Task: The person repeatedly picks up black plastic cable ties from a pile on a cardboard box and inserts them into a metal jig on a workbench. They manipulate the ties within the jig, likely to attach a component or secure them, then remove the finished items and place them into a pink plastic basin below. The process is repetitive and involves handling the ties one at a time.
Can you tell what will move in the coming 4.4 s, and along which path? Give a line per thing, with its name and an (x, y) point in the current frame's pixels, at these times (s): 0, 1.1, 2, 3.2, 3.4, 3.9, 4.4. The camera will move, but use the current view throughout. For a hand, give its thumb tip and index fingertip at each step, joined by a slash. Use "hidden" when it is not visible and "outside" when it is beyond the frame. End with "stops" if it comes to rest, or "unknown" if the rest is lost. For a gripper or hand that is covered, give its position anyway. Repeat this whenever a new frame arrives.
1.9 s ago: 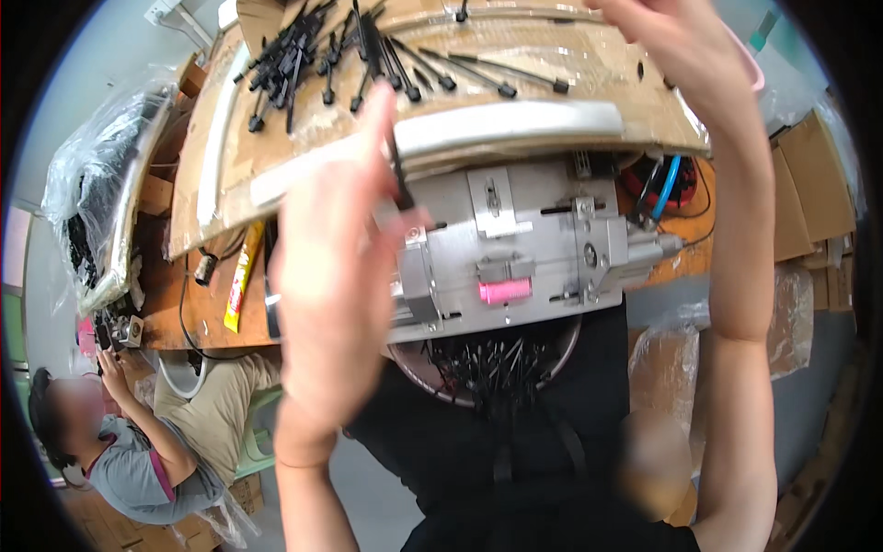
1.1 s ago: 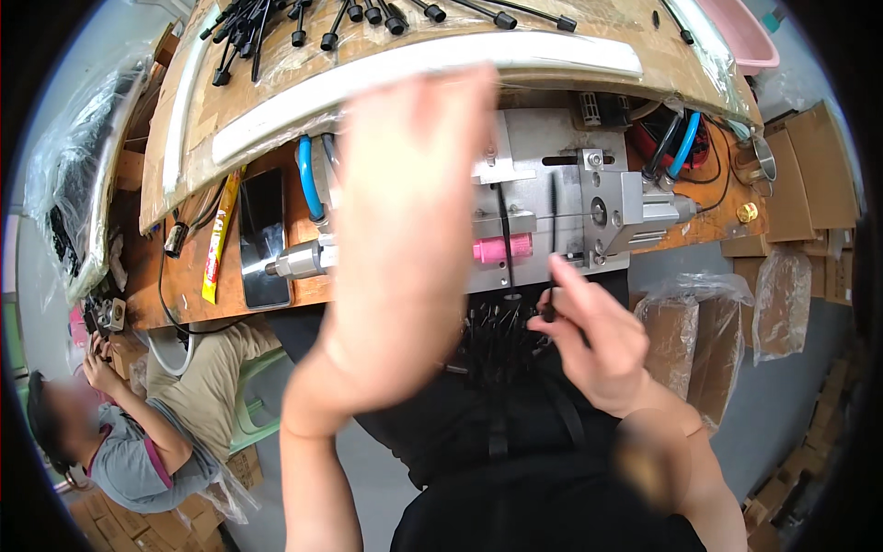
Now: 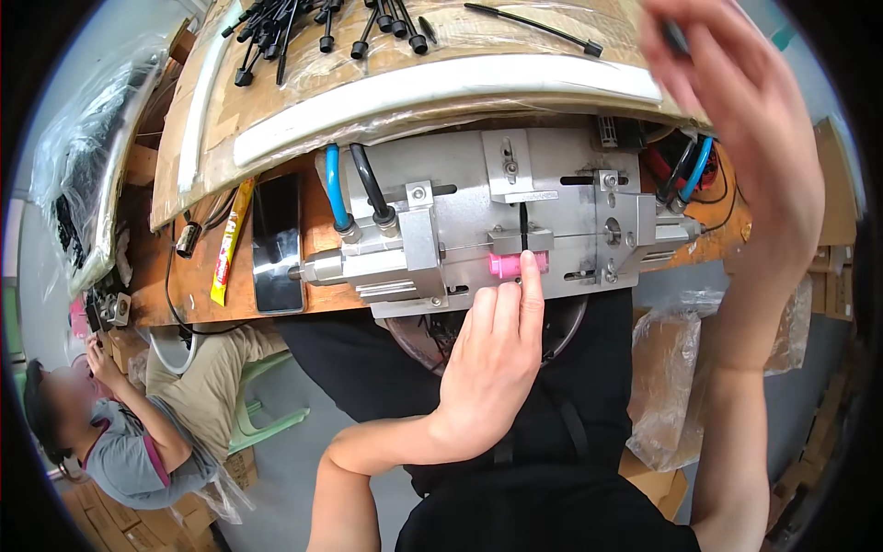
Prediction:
black plastic tie: (407, 19) (534, 253) (539, 259) hidden hidden hidden hidden
black plastic tie: (535, 23) (527, 33) (731, 60) (533, 255) (535, 258) hidden hidden
black plastic tie: (395, 12) (395, 12) (419, 9) hidden hidden hidden hidden
black plastic tie: (382, 11) (382, 11) hidden (409, 5) (445, 38) (532, 243) hidden
left hand: (513, 320)/(535, 250) (509, 333)/(535, 264) (409, 28)/(414, 3) (418, 27)/(411, 16) (441, 137)/(469, 60) (521, 320)/(536, 253) (380, 53)/(389, 25)
right hand: (680, 68)/(655, 26) (591, 41)/outside (756, 119)/(732, 83) (529, 317)/(535, 260) (531, 326)/(545, 260) (594, 308)/(618, 255) outside

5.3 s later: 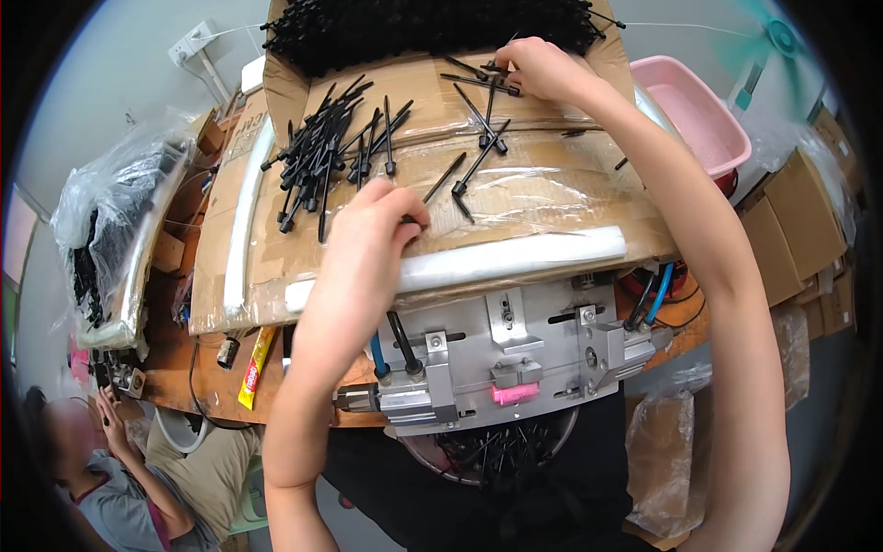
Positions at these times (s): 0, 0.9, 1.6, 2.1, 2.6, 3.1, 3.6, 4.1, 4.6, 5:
black plastic tie: (439, 184) (422, 288) (509, 378) hidden hidden hidden hidden hidden hidden hidden
black plastic tie: hidden hidden (613, 326) (521, 382) (528, 399) hidden hidden hidden hidden hidden
black plastic tie: hidden (463, 198) (463, 198) (490, 194) (476, 342) (515, 374) hidden hidden hidden hidden
black plastic tie: hidden (515, 169) (515, 169) (515, 169) (518, 167) (658, 257) (517, 383) (541, 392) hidden hidden
black plastic tie: hidden (482, 232) (482, 232) (482, 232) (482, 232) (482, 232) (460, 229) (435, 227) (526, 379) (522, 385)
black plastic tie: hidden (515, 227) (515, 227) (515, 227) (515, 227) (515, 227) (515, 227) (494, 173) (536, 286) (563, 380)
left hand: (406, 228)/(413, 215) (444, 373)/(444, 303) (502, 429)/(516, 378) (437, 201)/(445, 191) (459, 408)/(472, 358) (509, 432)/(518, 380) (525, 184)/(503, 171) (436, 307)/(428, 285) (510, 435)/(525, 386) (500, 446)/(508, 392)
right hand: (511, 78)/(502, 64) (564, 70)/(556, 51) (585, 383)/(607, 333) (515, 431)/(520, 386) (530, 164)/(516, 155) (639, 290)/(641, 264) (519, 432)/(516, 389) (485, 166)/(488, 150) (508, 167)/(510, 145) (558, 423)/(558, 389)

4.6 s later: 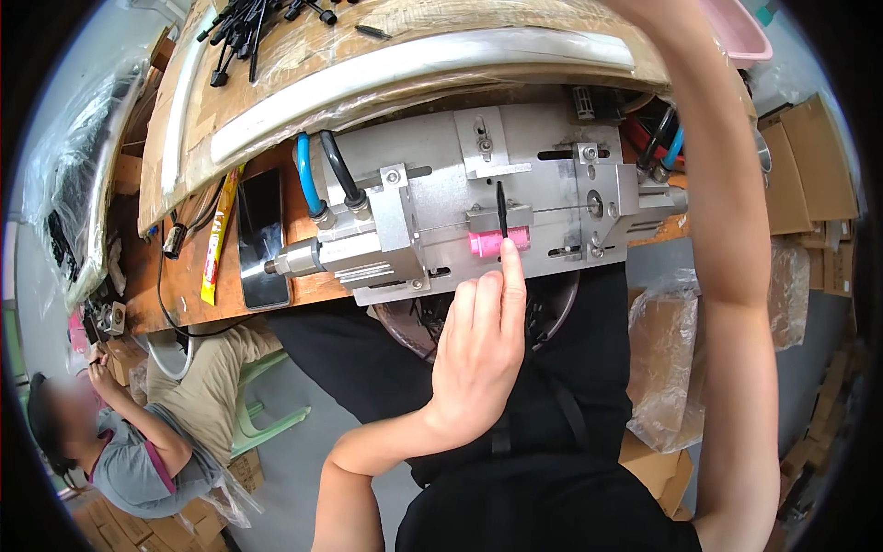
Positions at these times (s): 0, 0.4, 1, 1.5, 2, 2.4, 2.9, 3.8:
black plastic tie: (506, 105) (550, 228) (495, 243) hidden hidden hidden hidden hidden
bunch of black plastic ties: (250, 23) (250, 23) (250, 23) (300, 12) outside outside stops
black plastic tie: hidden hidden hidden hidden outside outside (318, 95) (485, 203)
black plastic tie: hidden hidden outside outside outside outside outside (565, 220)
left hand: (489, 308)/(502, 241) (477, 321)/(479, 245) (406, 285)/(367, 196) (265, 3)/outside outside (253, 3)/outside (352, 202)/(308, 96) (465, 269)/(473, 190)
right hand: outside (547, 291)/(543, 237) (507, 294)/(507, 203) outside outside outside (626, 5)/outside (552, 293)/(562, 228)

